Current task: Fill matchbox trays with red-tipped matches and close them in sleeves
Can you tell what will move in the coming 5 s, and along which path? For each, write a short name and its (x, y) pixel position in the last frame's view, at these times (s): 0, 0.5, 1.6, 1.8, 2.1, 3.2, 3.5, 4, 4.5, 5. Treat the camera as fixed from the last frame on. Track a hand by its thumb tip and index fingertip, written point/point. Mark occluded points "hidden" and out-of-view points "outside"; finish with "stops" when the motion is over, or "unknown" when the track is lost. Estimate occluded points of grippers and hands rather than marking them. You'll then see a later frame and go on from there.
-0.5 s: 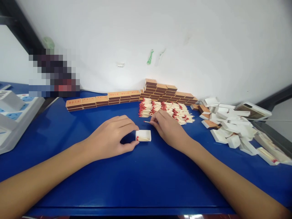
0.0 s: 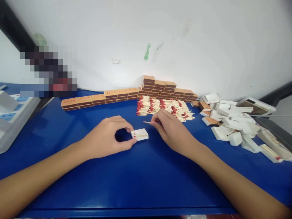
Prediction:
red-tipped match: (149, 123) (146, 127) (141, 133) (141, 135) hidden hidden hidden hidden hidden hidden
red-tipped match: hidden hidden hidden hidden hidden (147, 123) (147, 124) (144, 125) (140, 132) (141, 133)
left hand: (135, 140)/(133, 136) (133, 134)/(136, 129) (134, 137)/(137, 131) (134, 138)/(137, 132) (133, 139)/(136, 133) (131, 136)/(134, 131) (132, 136)/(134, 131) (132, 137)/(134, 131) (132, 135)/(136, 131) (134, 140)/(134, 135)
right hand: (152, 121)/(153, 125) (152, 125)/(152, 129) (146, 129)/(146, 131) (148, 129)/(146, 130) (149, 119)/(144, 115) (150, 123)/(152, 124) (148, 124)/(149, 125) (147, 124)/(148, 126) (141, 130)/(142, 133) (141, 131)/(141, 134)

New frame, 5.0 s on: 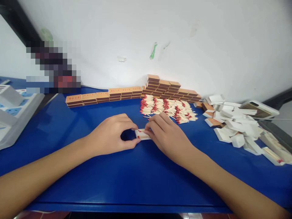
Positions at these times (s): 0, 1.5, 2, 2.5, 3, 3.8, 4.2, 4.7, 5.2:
red-tipped match: hidden hidden hidden hidden hidden (153, 120) (154, 121) (145, 128) hidden
right hand: (146, 129)/(146, 133) (147, 130)/(149, 132) (147, 130)/(149, 131) (148, 129)/(149, 132) (145, 130)/(148, 132) (155, 121)/(156, 122) (155, 120)/(158, 123) (149, 127)/(151, 129) (150, 125)/(150, 127)

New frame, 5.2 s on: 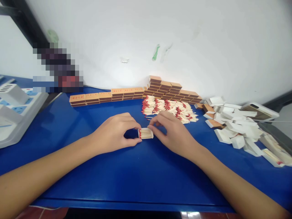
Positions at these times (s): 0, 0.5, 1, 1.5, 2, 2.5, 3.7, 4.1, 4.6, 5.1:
red-tipped match: (150, 118) (150, 121) (145, 131) hidden hidden hidden hidden hidden hidden hidden
red-tipped match: hidden hidden hidden (152, 116) (144, 128) (144, 129) hidden hidden hidden hidden
red-tipped match: hidden hidden hidden hidden hidden hidden (157, 116) (142, 128) (140, 131) (141, 131)
right hand: (152, 125)/(152, 127) (154, 119)/(156, 122) (146, 127)/(149, 130) (153, 115)/(155, 118) (149, 127)/(150, 131) (150, 128)/(150, 130) (161, 115)/(162, 117) (146, 126)/(148, 129) (142, 131)/(142, 131) (143, 131)/(143, 133)

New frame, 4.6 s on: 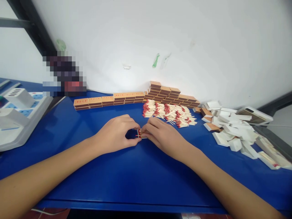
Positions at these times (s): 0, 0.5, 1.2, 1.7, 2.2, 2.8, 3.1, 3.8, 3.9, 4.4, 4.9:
red-tipped match: hidden hidden (149, 119) (147, 125) (143, 131) hidden hidden hidden hidden hidden hidden
red-tipped match: hidden hidden hidden hidden hidden hidden (150, 118) (150, 120) (150, 119) (144, 130) hidden
right hand: (143, 133)/(143, 133) (145, 134)/(145, 135) (152, 118)/(152, 120) (151, 123)/(151, 126) (146, 129)/(146, 132) (153, 117)/(151, 119) (152, 118)/(152, 120) (153, 118)/(153, 121) (153, 119)/(154, 122) (148, 127)/(149, 130) (151, 118)/(148, 118)

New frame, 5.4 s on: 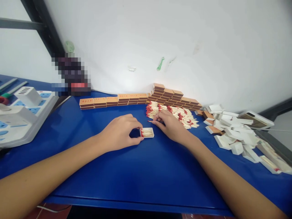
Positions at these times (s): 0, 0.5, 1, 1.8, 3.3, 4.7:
red-tipped match: (152, 122) (152, 126) (147, 132) (146, 131) (146, 131) hidden
right hand: (154, 121)/(155, 123) (155, 124)/(156, 127) (153, 131)/(153, 133) (150, 131)/(151, 135) (151, 131)/(151, 133) (158, 126)/(159, 128)

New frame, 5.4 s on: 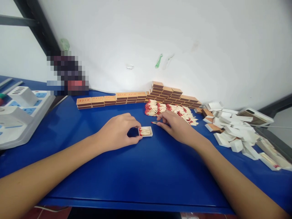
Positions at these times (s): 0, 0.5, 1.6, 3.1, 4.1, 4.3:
red-tipped match: (155, 123) (146, 128) hidden hidden hidden hidden
red-tipped match: hidden hidden (165, 118) (161, 118) (146, 130) hidden
right hand: (159, 123)/(160, 123) (152, 127)/(153, 129) (163, 118)/(163, 120) (161, 119)/(161, 120) (152, 126)/(151, 129) (159, 123)/(158, 123)

